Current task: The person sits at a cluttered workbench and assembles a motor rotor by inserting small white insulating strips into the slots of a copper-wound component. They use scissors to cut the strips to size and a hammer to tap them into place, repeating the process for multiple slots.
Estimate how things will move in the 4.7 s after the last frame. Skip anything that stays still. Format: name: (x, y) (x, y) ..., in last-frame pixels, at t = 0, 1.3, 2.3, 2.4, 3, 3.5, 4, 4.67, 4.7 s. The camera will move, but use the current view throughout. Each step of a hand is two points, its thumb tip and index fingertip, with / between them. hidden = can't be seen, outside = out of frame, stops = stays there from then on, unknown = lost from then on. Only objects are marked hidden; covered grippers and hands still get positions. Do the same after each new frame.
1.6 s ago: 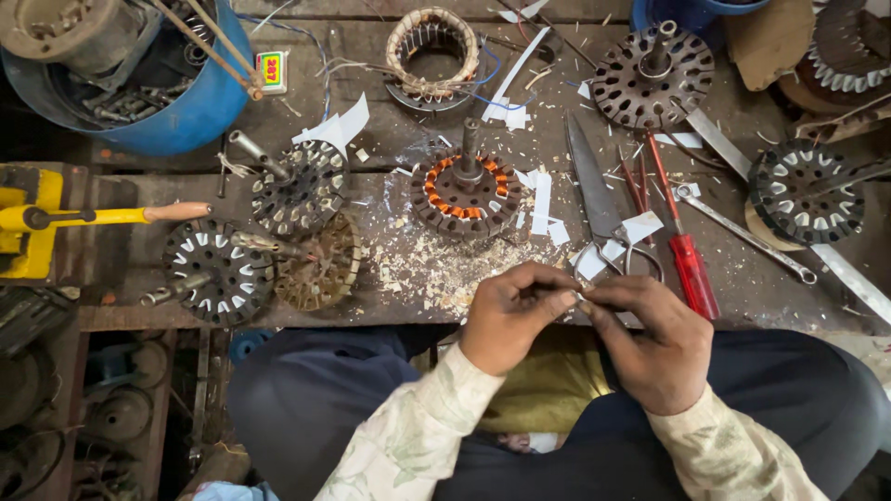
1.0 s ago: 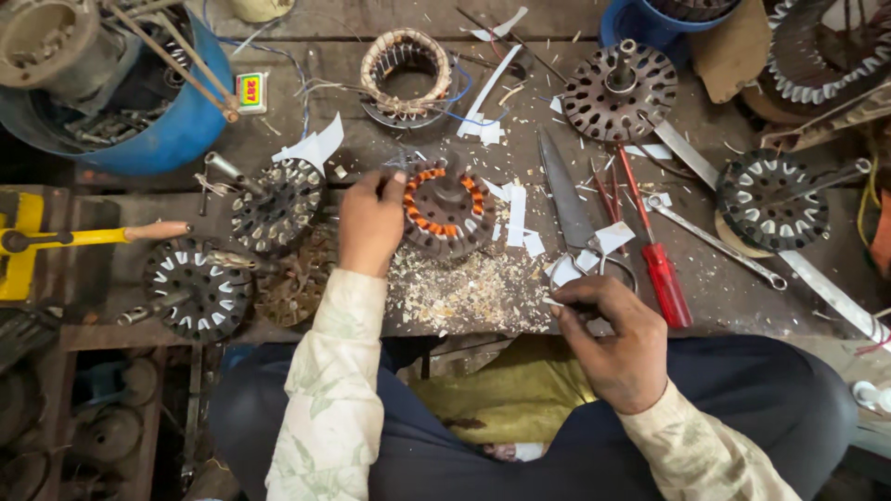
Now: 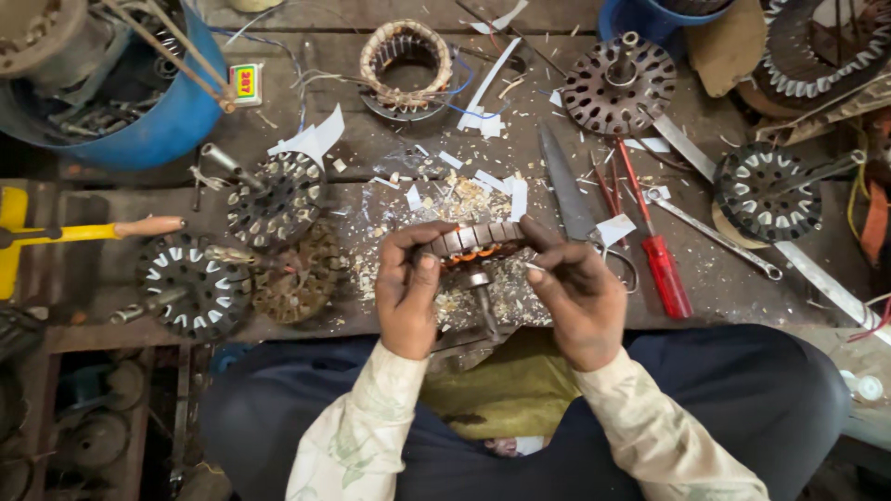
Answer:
copper-wound rotor with shaft: (476, 244) (477, 263) (489, 262) (490, 261) (490, 263) (492, 267) stops
small white insulating paper piece: (533, 267) (502, 266) (510, 273) (511, 270) (511, 271) (510, 268) (514, 270) hidden hidden
left hand: (431, 256)/(431, 238) (481, 280)/(473, 238) (492, 278)/(462, 262) (494, 278)/(463, 264) (497, 282)/(463, 264) (481, 291)/(503, 271) (484, 295)/(503, 272) (495, 300)/(501, 281) (494, 300)/(501, 281)
right hand: (531, 274)/(540, 264) (513, 283)/(515, 271) (516, 279)/(526, 277) (515, 277)/(527, 274) (521, 281)/(529, 273) (521, 284)/(523, 275) (525, 290)/(526, 270) (531, 297)/(518, 269) (532, 297)/(518, 270)

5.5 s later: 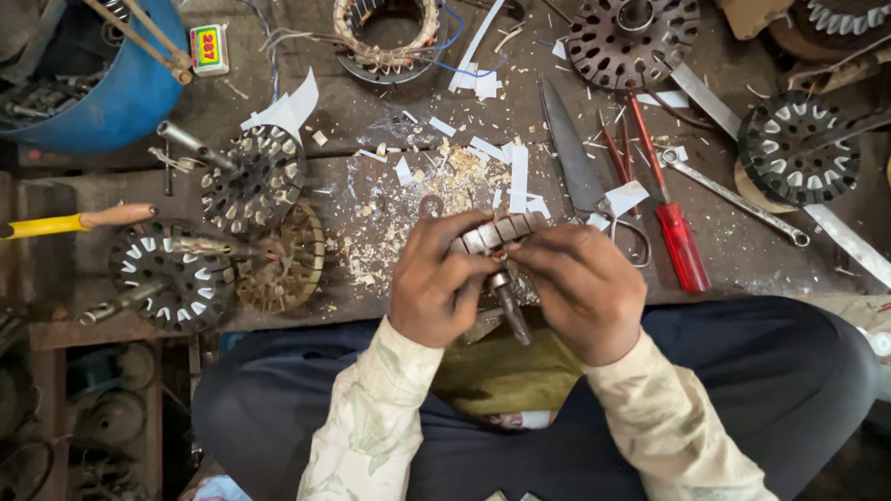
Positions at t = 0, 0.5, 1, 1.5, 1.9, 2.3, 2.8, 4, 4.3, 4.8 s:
copper-wound rotor with shaft: (493, 238) (484, 238) (481, 236) (484, 244) (482, 272) (484, 303) (484, 300) (465, 240) (466, 253) (435, 243)
left hand: (483, 269)/(484, 264) (490, 269)/(458, 209) (483, 251)/(465, 211) (482, 254)/(470, 223) (493, 291)/(462, 237) (490, 342)/(479, 294) (489, 338)/(485, 293) (479, 261)/(469, 212) (470, 267)/(447, 202) (457, 276)/(422, 208)
right hand: (531, 268)/(528, 245) (510, 249)/(510, 200) (498, 251)/(505, 207) (498, 253)/(507, 221) (507, 283)/(515, 239) (520, 323)/(531, 296) (520, 319)/(530, 291) (510, 254)/(495, 237) (519, 260)/(531, 230) (450, 330)/(455, 295)

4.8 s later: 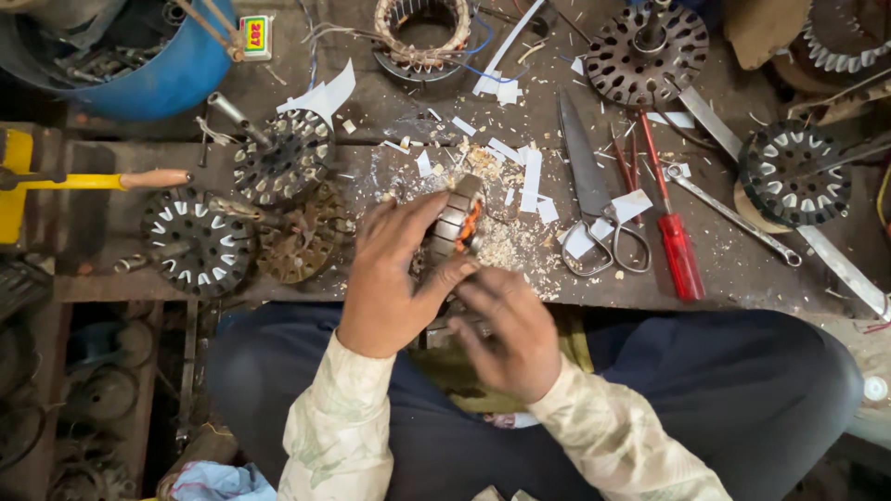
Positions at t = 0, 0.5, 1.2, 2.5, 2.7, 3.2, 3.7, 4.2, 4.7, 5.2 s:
copper-wound rotor with shaft: (455, 223) (477, 233) (480, 213) (473, 213) (471, 212) (466, 215) (475, 219) stops
large steel scissors: (593, 196) (593, 196) (593, 196) (593, 196) (593, 196) (593, 196) (600, 199) (764, 216) (778, 202) (722, 264)
left hand: (471, 260)/(444, 194) (469, 250)/(475, 199) (474, 219)/(469, 200) (464, 210)/(467, 195) (461, 211)/(468, 189) (462, 210)/(462, 196) (463, 237)/(452, 216) (568, 272)/(581, 233) (565, 289)/(555, 243) (550, 302)/(557, 274)
right hand: (459, 316)/(468, 279) (499, 263)/(502, 244) (506, 232)/(501, 208) (492, 223)/(489, 194) (493, 218)/(489, 192) (492, 224)/(482, 190) (603, 252)/(629, 205) (724, 287)/(766, 228) (735, 299)/(758, 237) (772, 325)/(675, 265)

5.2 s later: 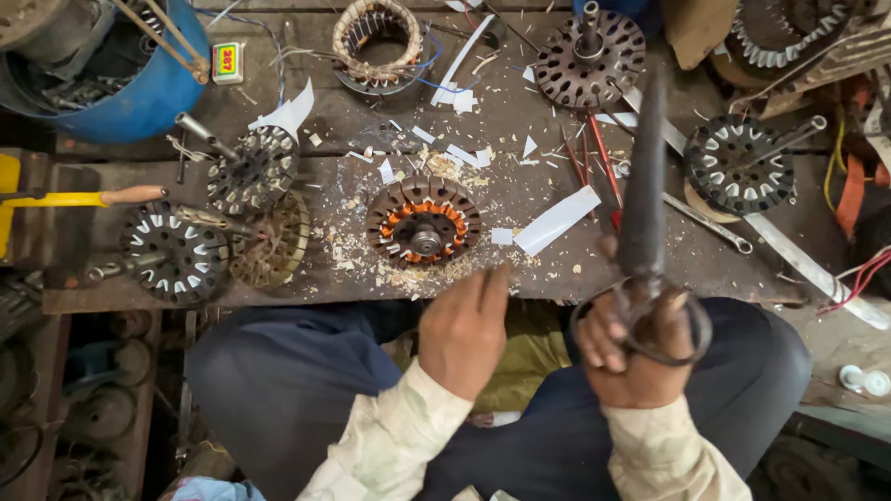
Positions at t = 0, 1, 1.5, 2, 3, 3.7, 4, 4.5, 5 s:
large steel scissors: (643, 250) (551, 264) (550, 264) (575, 225) (530, 204) stops
long white insulating paper strip: (557, 220) (580, 202) (577, 208) (562, 217) stops
small white insulating paper piece: hidden hidden hidden (504, 182) (521, 265) (522, 276) stops
left hand: (499, 298)/(503, 270) (529, 204)/(525, 181) (527, 205)/(524, 188) (497, 195)/(489, 181) (505, 263)/(508, 251) (508, 271)/(509, 270) (516, 275)/(524, 267) (525, 278)/(524, 263) (516, 277)/(513, 272)
right hand: (691, 304)/(608, 256) (514, 351)/(530, 291) (517, 348)/(526, 294) (542, 291)/(565, 248) (530, 286)/(535, 262) (535, 290)/(540, 275) (536, 291)/(545, 270) (547, 277)/(551, 263) (540, 289)/(546, 272)

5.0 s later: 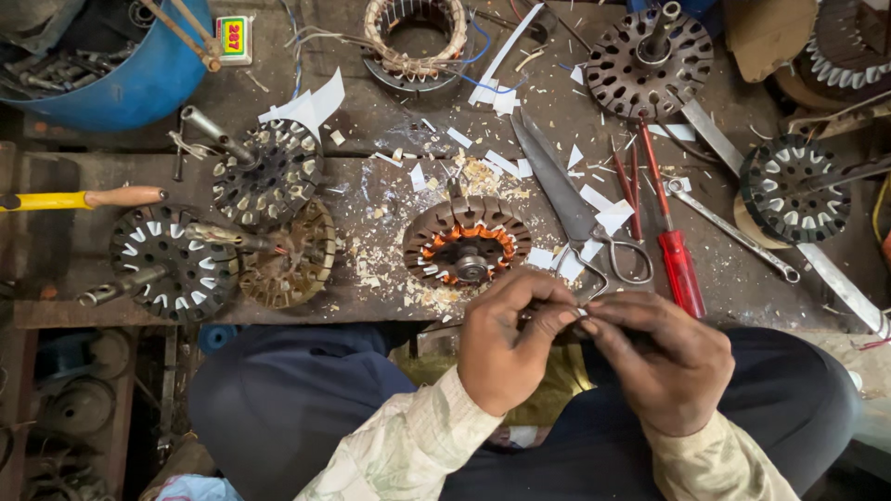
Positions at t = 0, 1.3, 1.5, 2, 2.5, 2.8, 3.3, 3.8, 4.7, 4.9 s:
copper-wound rotor with shaft: (466, 244) (478, 268) (481, 265) (479, 268) (486, 269) (490, 268) (496, 267) (500, 264) (486, 262) (485, 260)
small white insulating paper piece: (581, 313) (487, 281) (490, 283) (496, 280) (507, 280) hidden hidden hidden hidden hidden
left hand: (568, 310)/(563, 303) (477, 283)/(481, 237) (480, 285)/(480, 240) (484, 287)/(485, 242) (487, 291)/(490, 245) (489, 289)/(493, 243) (494, 290)/(499, 241) (497, 288)/(502, 241) (483, 282)/(489, 234) (480, 278)/(487, 233)
right hand: (593, 324)/(602, 306) (501, 308)/(495, 288) (497, 300)/(499, 287) (510, 295)/(510, 283) (520, 297)/(514, 278) (519, 291)/(518, 275) (516, 286)/(521, 275) (529, 290)/(513, 273) (528, 299)/(506, 267) (513, 292)/(504, 271)

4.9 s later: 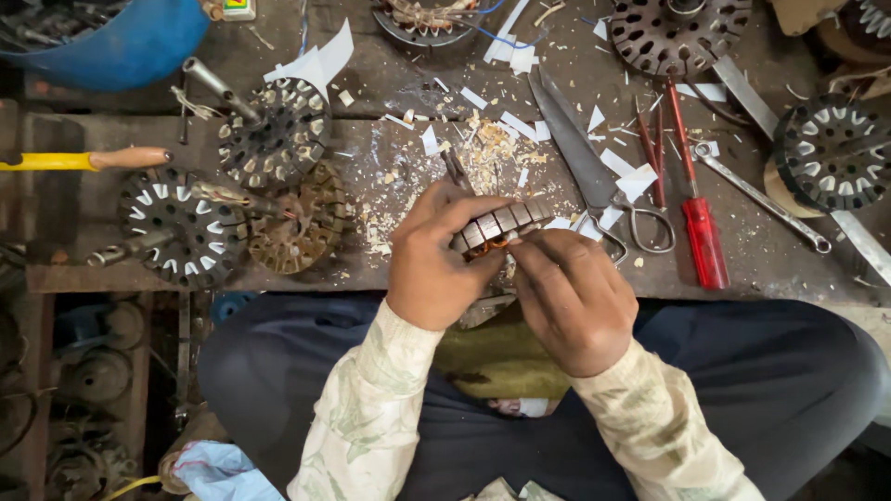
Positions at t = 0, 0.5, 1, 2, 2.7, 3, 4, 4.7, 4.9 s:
copper-wound rotor with shaft: (501, 228) (503, 230) (510, 234) (590, 241) (641, 253) (661, 258) (516, 216) stops
large steel scissors: (596, 181) (596, 181) (596, 181) (596, 181) (596, 181) (596, 181) (596, 181) (662, 203) (593, 224)
small white insulating paper piece: hidden hidden (502, 211) hidden hidden hidden (504, 200) (544, 108) (543, 115)
left hand: (495, 248)/(503, 201) (497, 249)/(505, 201) (511, 241)/(488, 180) (492, 238)/(503, 188) unknown
right hand: (529, 262)/(521, 239) (524, 262)/(519, 238) (551, 227)/(562, 191) (523, 271)/(541, 230) unknown

